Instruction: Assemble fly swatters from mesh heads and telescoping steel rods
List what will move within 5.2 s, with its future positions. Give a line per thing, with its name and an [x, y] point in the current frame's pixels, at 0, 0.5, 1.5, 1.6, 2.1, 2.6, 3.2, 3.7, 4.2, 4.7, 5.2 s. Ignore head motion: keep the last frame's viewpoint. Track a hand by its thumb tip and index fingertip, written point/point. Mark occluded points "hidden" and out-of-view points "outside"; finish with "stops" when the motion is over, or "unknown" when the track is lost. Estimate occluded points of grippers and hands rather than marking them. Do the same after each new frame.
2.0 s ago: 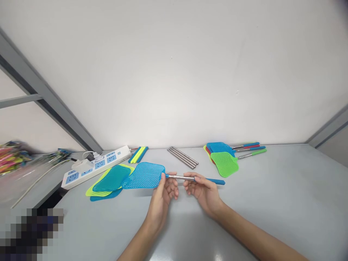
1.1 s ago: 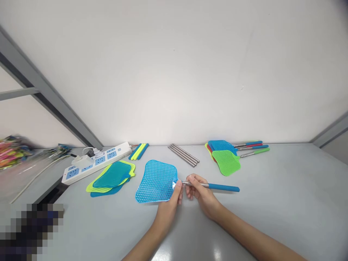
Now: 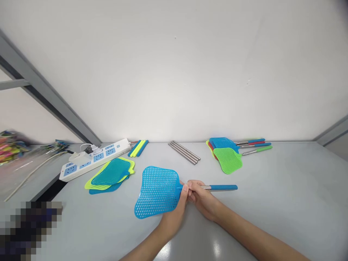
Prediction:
left hand: [188, 187]/[189, 190] [185, 184]/[186, 197] [180, 181]/[179, 199] [179, 179]/[179, 197] [178, 178]/[174, 194] [177, 174]/[177, 191] [180, 178]/[181, 197] [183, 178]/[183, 195] [182, 178]/[180, 195] [180, 177]/[180, 194] [175, 174]/[173, 190]
right hand: [187, 186]/[192, 196] [187, 184]/[191, 195] [188, 180]/[192, 192] [189, 180]/[193, 191] [190, 179]/[194, 190] [189, 179]/[190, 191] [187, 180]/[189, 195] [186, 183]/[189, 196] [185, 181]/[191, 195] [188, 181]/[195, 192] [191, 179]/[200, 189]

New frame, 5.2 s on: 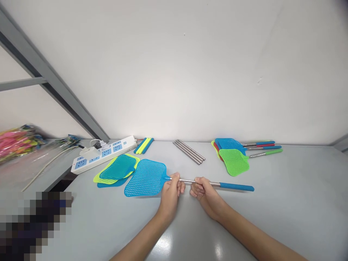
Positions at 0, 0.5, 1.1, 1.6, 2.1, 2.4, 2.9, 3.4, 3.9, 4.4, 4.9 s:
blue fly swatter with telescoping steel rod: [188, 181] [187, 181] [185, 176] [184, 173] [183, 172] [184, 172] [183, 174] [167, 183] [162, 187] stops
left hand: [180, 173]/[177, 189] [179, 173]/[176, 188] [174, 168]/[171, 185] [169, 165]/[165, 182] [169, 165]/[164, 182] [169, 165]/[165, 181] [172, 167]/[170, 184] [190, 178]/[186, 193] [193, 182]/[195, 201] [192, 183]/[192, 199] [190, 182]/[193, 199]
right hand: [196, 179]/[204, 189] [198, 178]/[205, 189] [199, 175]/[207, 183] [202, 171]/[210, 181] [204, 170]/[212, 181] [204, 170]/[213, 181] [204, 172]/[212, 183] [196, 181]/[205, 194] [193, 184]/[202, 198] stops

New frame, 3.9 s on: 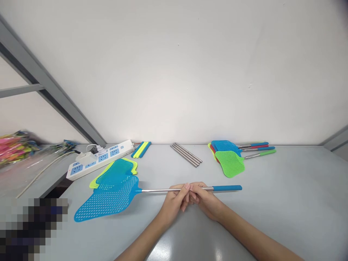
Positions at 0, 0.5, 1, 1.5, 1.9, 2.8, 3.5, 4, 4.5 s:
blue fly swatter with telescoping steel rod: [159, 191] [159, 193] [160, 192] [158, 188] [159, 185] [157, 182] [156, 193] [158, 197] [152, 204]
left hand: [190, 184]/[192, 204] [189, 186]/[190, 202] [187, 186]/[190, 202] [186, 182]/[182, 199] [182, 179]/[177, 195] [178, 178]/[174, 195] [190, 187]/[189, 207] [191, 187]/[192, 212] [192, 192]/[187, 212]
right hand: [190, 187]/[199, 201] [190, 187]/[199, 199] [191, 187]/[199, 199] [190, 185]/[200, 196] [191, 182]/[202, 193] [197, 182]/[204, 196] [197, 188]/[201, 204] [194, 192]/[200, 208] unknown

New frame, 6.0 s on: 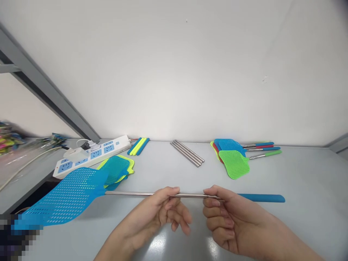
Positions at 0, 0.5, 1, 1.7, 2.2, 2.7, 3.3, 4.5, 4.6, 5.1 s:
blue fly swatter with telescoping steel rod: [144, 194] [142, 186] [162, 184] [160, 181] [159, 180] [159, 180] [173, 175] [130, 212] [129, 212] [130, 202]
left hand: [179, 187]/[165, 211] [168, 181]/[156, 199] [163, 178]/[151, 192] [160, 176]/[147, 190] [158, 176]/[144, 189] [156, 176]/[142, 189] [164, 168]/[157, 189] [195, 194]/[184, 213] [195, 194]/[183, 212] [192, 194]/[179, 210]
right hand: [209, 195]/[220, 204] [211, 187]/[221, 196] [212, 183]/[221, 191] [215, 178]/[227, 186] [216, 175]/[228, 183] [216, 174]/[228, 182] [221, 168]/[233, 177] [197, 199]/[208, 210] [198, 199]/[208, 210] [202, 199]/[215, 210]

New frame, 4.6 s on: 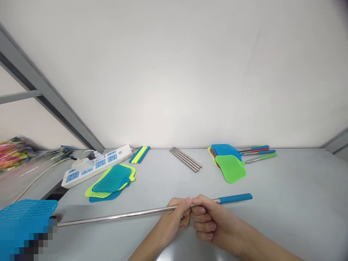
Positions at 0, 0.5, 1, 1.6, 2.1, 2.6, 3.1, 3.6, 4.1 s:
blue fly swatter with telescoping steel rod: [130, 215] [131, 205] [133, 195] [131, 195] [137, 194] stops
left hand: [191, 197]/[181, 215] [187, 197]/[175, 212] [171, 186]/[159, 201] [170, 184]/[159, 200] [174, 185]/[163, 202] [172, 186]/[159, 200] [172, 185]/[159, 200] [170, 184]/[157, 200] [169, 183]/[155, 198]
right hand: [193, 201]/[203, 212] [197, 201]/[209, 211] [207, 184]/[219, 193] [209, 177]/[222, 186] [200, 182]/[213, 202] [204, 182]/[217, 191] [205, 178]/[222, 189] [209, 176]/[227, 189] [213, 174]/[232, 185]

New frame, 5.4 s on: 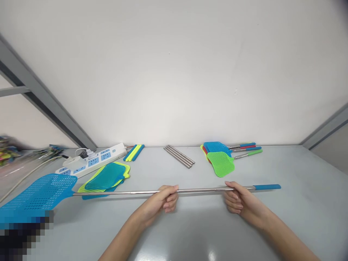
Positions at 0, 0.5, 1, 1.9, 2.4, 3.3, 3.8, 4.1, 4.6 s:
blue fly swatter with telescoping steel rod: [141, 192] [155, 201] [179, 189] [201, 181] [205, 187] [195, 199] [196, 198] stops
left hand: [179, 186]/[167, 200] [187, 191]/[178, 209] [173, 180]/[171, 196] [159, 174]/[157, 188] [175, 181]/[171, 199] [183, 189]/[183, 214] [177, 186]/[181, 210] stops
right hand: [227, 183]/[242, 199] [197, 191]/[202, 208] [207, 184]/[210, 198] [220, 176]/[222, 188] [212, 181]/[215, 196] [202, 190]/[201, 214] [202, 192]/[201, 213] [202, 192]/[197, 207] [202, 192]/[197, 201]

